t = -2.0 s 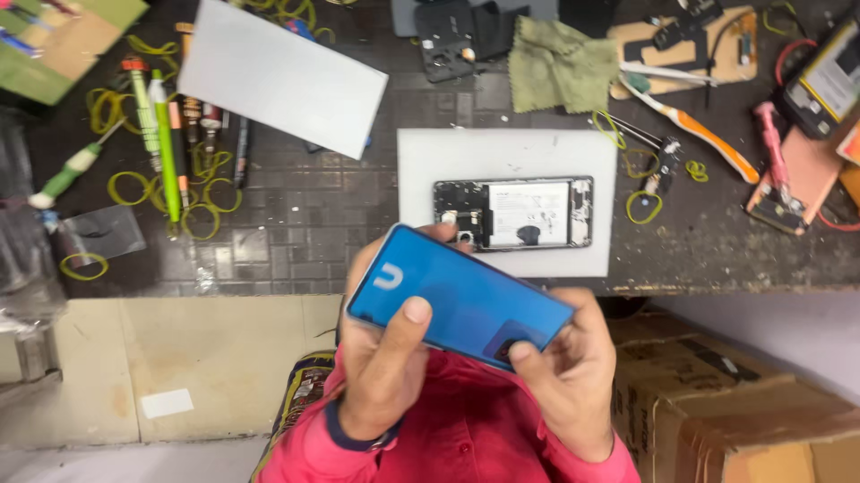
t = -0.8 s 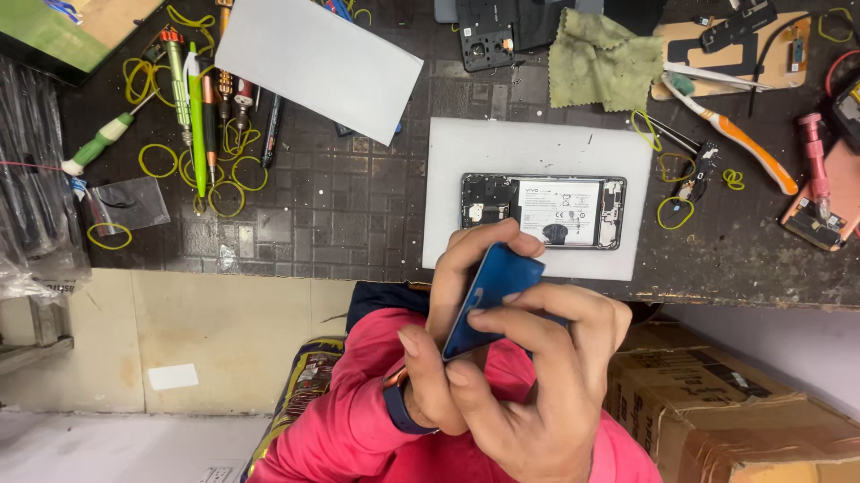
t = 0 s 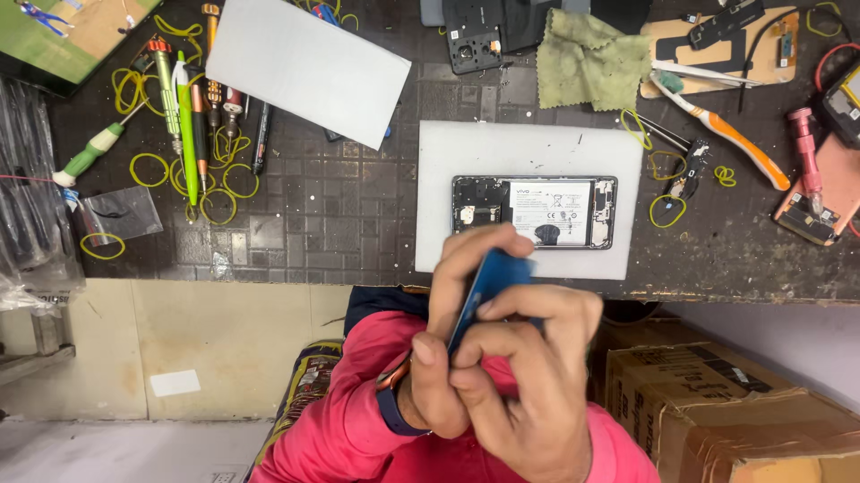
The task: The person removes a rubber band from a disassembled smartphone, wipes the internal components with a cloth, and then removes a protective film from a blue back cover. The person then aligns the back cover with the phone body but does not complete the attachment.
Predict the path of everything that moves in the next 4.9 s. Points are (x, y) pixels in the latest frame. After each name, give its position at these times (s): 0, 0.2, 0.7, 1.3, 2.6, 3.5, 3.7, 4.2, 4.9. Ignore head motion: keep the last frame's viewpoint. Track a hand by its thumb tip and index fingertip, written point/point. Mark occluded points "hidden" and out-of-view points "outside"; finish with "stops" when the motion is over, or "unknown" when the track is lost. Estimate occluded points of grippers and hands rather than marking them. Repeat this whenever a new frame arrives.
grey-blue phone back cover: (489, 295) (497, 301) (478, 298) (490, 310) (528, 346) stops
translucent blue protective film: (492, 295) (500, 301) (480, 298) (490, 310) (528, 346) stops
left hand: (427, 344)/(491, 239) (420, 344)/(499, 242) (351, 312)/(471, 227) (381, 249)/(509, 231) (510, 287)/(556, 301) (510, 290)/(554, 296) (508, 288)/(549, 295) (540, 307)/(550, 291) (534, 299)/(538, 289)
right hand: (446, 360)/(474, 339) (444, 360)/(468, 349) (533, 330)/(556, 321) (722, 228)/(744, 213) (548, 307)/(556, 286) (544, 308)/(558, 283) (549, 300)/(570, 281) (558, 308)/(575, 301) (557, 319)/(608, 321)

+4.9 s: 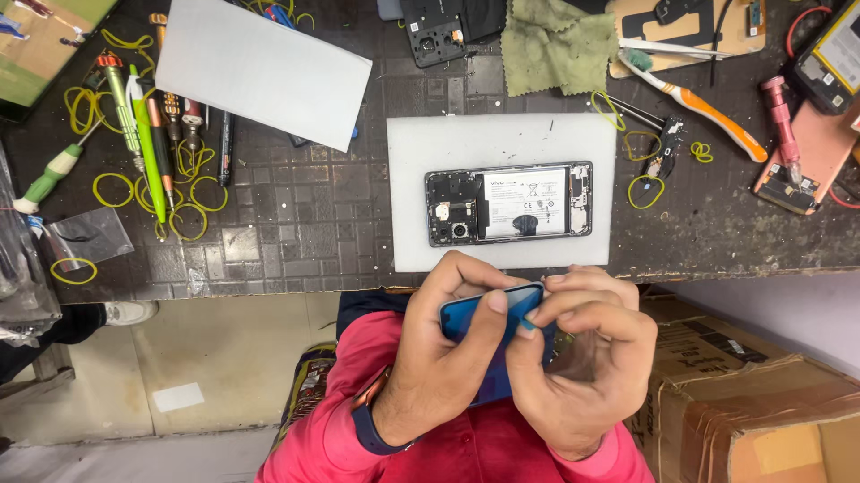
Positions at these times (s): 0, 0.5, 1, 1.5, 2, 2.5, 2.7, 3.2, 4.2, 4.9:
grey-blue phone back cover: (494, 341) (493, 340) (490, 338) (484, 329) (479, 326) (482, 347) (483, 345) (489, 352) stops
translucent blue protective film: (494, 341) (493, 340) (492, 341) (484, 333) (487, 327) (512, 338) (515, 338) (530, 350) stops
left hand: (502, 297)/(506, 286) (500, 296)/(504, 285) (496, 302)/(503, 287) (509, 313)/(502, 288) (499, 321)/(480, 293) (508, 344)/(480, 318) (509, 344)/(494, 317) (524, 347)/(513, 329) (530, 348)/(524, 335) (519, 346)/(517, 334)
right hand: (527, 315)/(573, 316) (521, 313)/(578, 283) (544, 297)/(562, 276) (537, 303)/(554, 298) (520, 320)/(546, 310) (523, 340)/(527, 318) (530, 341)/(525, 322) (545, 339)/(538, 338) (550, 341)/(549, 348) (553, 349)/(539, 346)

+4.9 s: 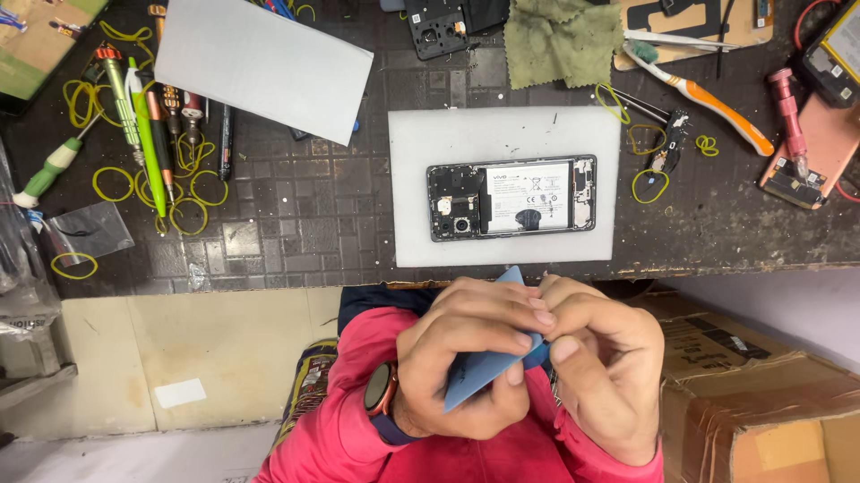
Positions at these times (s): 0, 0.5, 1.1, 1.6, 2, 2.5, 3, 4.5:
grey-blue phone back cover: (490, 347) (493, 349) (490, 346) (480, 340) (468, 322) (486, 325) (474, 290) (452, 279)
translucent blue protective film: (535, 352) (540, 354) (535, 351) (514, 331) (492, 326) (504, 339) (479, 309) (457, 268)
left hand: (521, 343)/(520, 332) (528, 350)/(526, 336) (525, 349)/(521, 331) (499, 340)/(491, 309) (456, 337)/(449, 300) (490, 382)/(473, 269) (418, 306)/(495, 219) (483, 328)/(473, 197)
right hand: (556, 346)/(542, 343) (552, 341)/(548, 346) (552, 343)/(544, 346) (523, 333)/(526, 328) (501, 346)/(511, 346) (516, 353)/(532, 343) (473, 376)/(492, 385) (509, 350)/(532, 318)

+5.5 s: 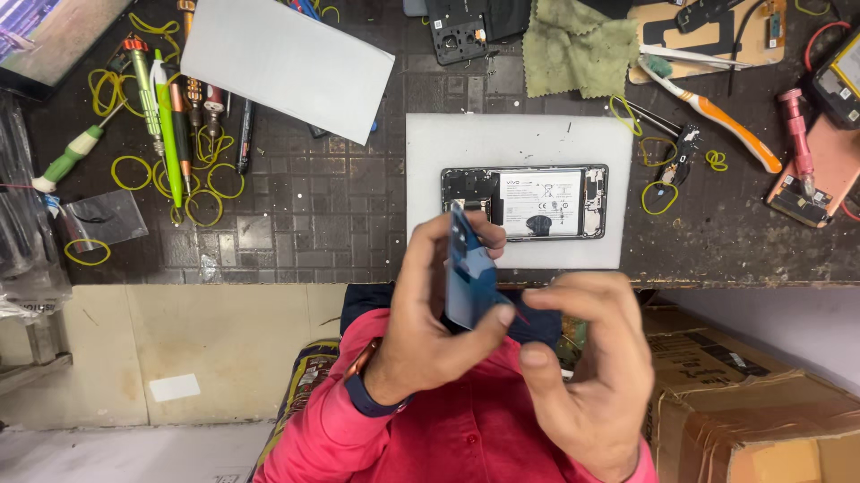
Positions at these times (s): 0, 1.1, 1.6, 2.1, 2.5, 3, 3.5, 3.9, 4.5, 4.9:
grey-blue phone back cover: (468, 272) (478, 314) (469, 308) (427, 302) (408, 308) (402, 331) (407, 335) (426, 310) (427, 294) (422, 285)
translucent blue protective film: (492, 288) (543, 283) (549, 272) (591, 255) (637, 256) (637, 258) (635, 279) (474, 319) (471, 306) (459, 299)
thin black adhesive strip: hidden hidden hidden hidden (515, 308) (522, 292) (520, 291) hidden hidden hidden
left hand: (507, 309)/(473, 220) (527, 359)/(489, 256) (512, 355)/(476, 233) (480, 341)/(421, 242) (444, 349)/(383, 241) (452, 371)/(357, 285) (467, 373)/(364, 287) (470, 358)/(429, 234) (483, 347)/(448, 216) (448, 293)/(448, 201)
right hand: (522, 334)/(539, 295) (610, 260)/(607, 267) (622, 250)/(614, 254) (699, 259)/(686, 249) (758, 277)/(721, 269) (756, 300)/(732, 272) (753, 321)/(714, 279) (593, 282)/(580, 226) (525, 284)/(528, 248) (521, 282)/(523, 253)

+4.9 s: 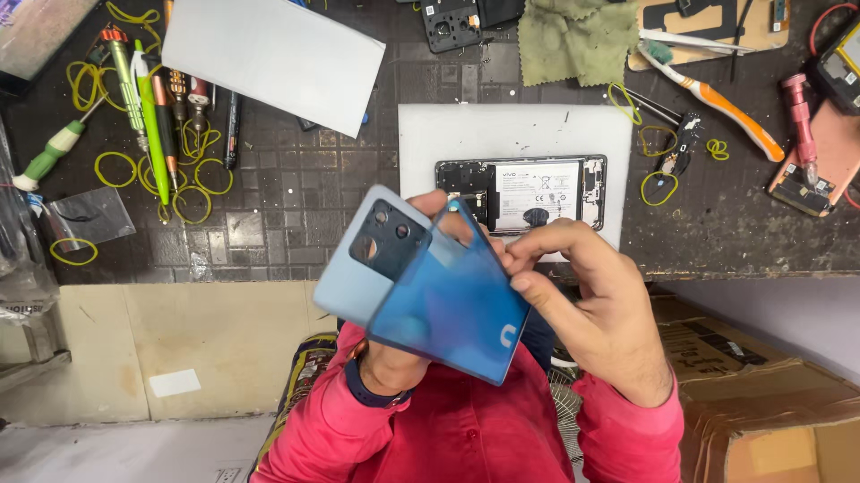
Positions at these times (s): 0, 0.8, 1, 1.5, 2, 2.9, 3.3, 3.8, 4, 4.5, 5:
grey-blue phone back cover: (414, 284) (416, 277) (403, 273) (408, 283) (404, 285) (415, 241) (419, 235) (420, 245) stops
translucent blue protective film: (453, 298) (493, 336) (542, 364) (506, 376) (504, 380) (544, 356) (538, 333) (528, 334) (524, 338) (523, 352) (524, 355)
left hand: (440, 293)/(441, 197) (424, 306)/(426, 183) (409, 302)/(413, 175) (432, 326)/(413, 186) (437, 329)/(408, 187) (437, 293)/(436, 153) (448, 285)/(436, 145) (457, 297)/(436, 150) (457, 303)/(435, 155) (458, 304)/(430, 155) (460, 303)/(425, 160)
right hand: (516, 279)/(519, 249) (524, 307)/(529, 270) (531, 316)/(537, 288) (530, 313)/(541, 304) (531, 311)/(550, 306) (536, 308)/(546, 272) (536, 291)/(551, 272) (553, 301)/(555, 272) (555, 303)/(556, 273) (552, 306)/(558, 278) (541, 310)/(558, 284)

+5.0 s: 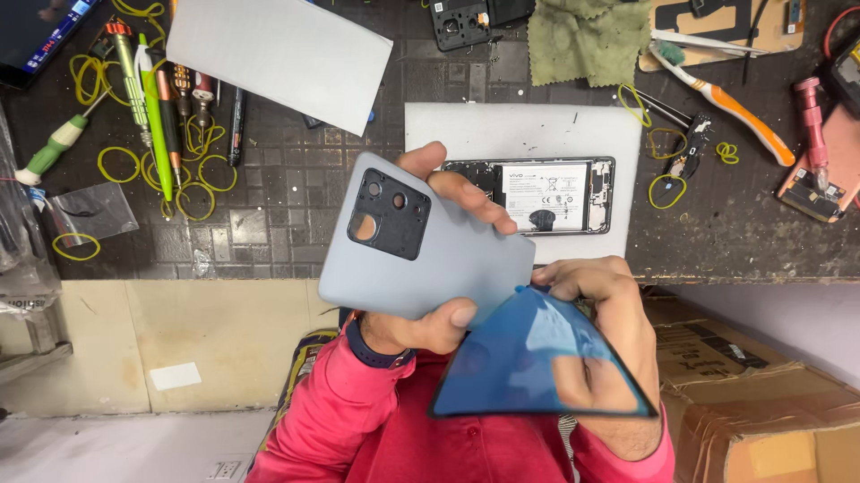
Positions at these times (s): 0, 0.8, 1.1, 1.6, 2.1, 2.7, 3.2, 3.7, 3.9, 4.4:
grey-blue phone back cover: (425, 247) (422, 244) (410, 232) (399, 242) (412, 245) (413, 249) (415, 266) (406, 270) (387, 264) (383, 259)
translucent blue protective film: (540, 362) (561, 399) (581, 408) (791, 141) (763, 94) stops
thin black adhesive strip: hidden (522, 304) (496, 292) (501, 302) (521, 312) (522, 305) (532, 309) (538, 344) (555, 389) hidden
left hand: (469, 305)/(434, 158) (464, 292)/(432, 148) (462, 279)/(415, 142) (439, 297)/(400, 147) (444, 299)/(417, 147) (455, 302)/(405, 158) (460, 316)/(386, 167) (453, 320)/(362, 177) (445, 306)/(342, 179) (425, 321)/(346, 162)
right hand: (548, 312)/(567, 286) (532, 332)/(580, 313) (563, 358)/(618, 334) (800, 207)/(814, 197) (541, 318)/(556, 286) (532, 296)/(540, 289) (538, 310)/(549, 314) (535, 336)/(551, 350) (546, 378)/(567, 385) (716, 247)/(735, 243)

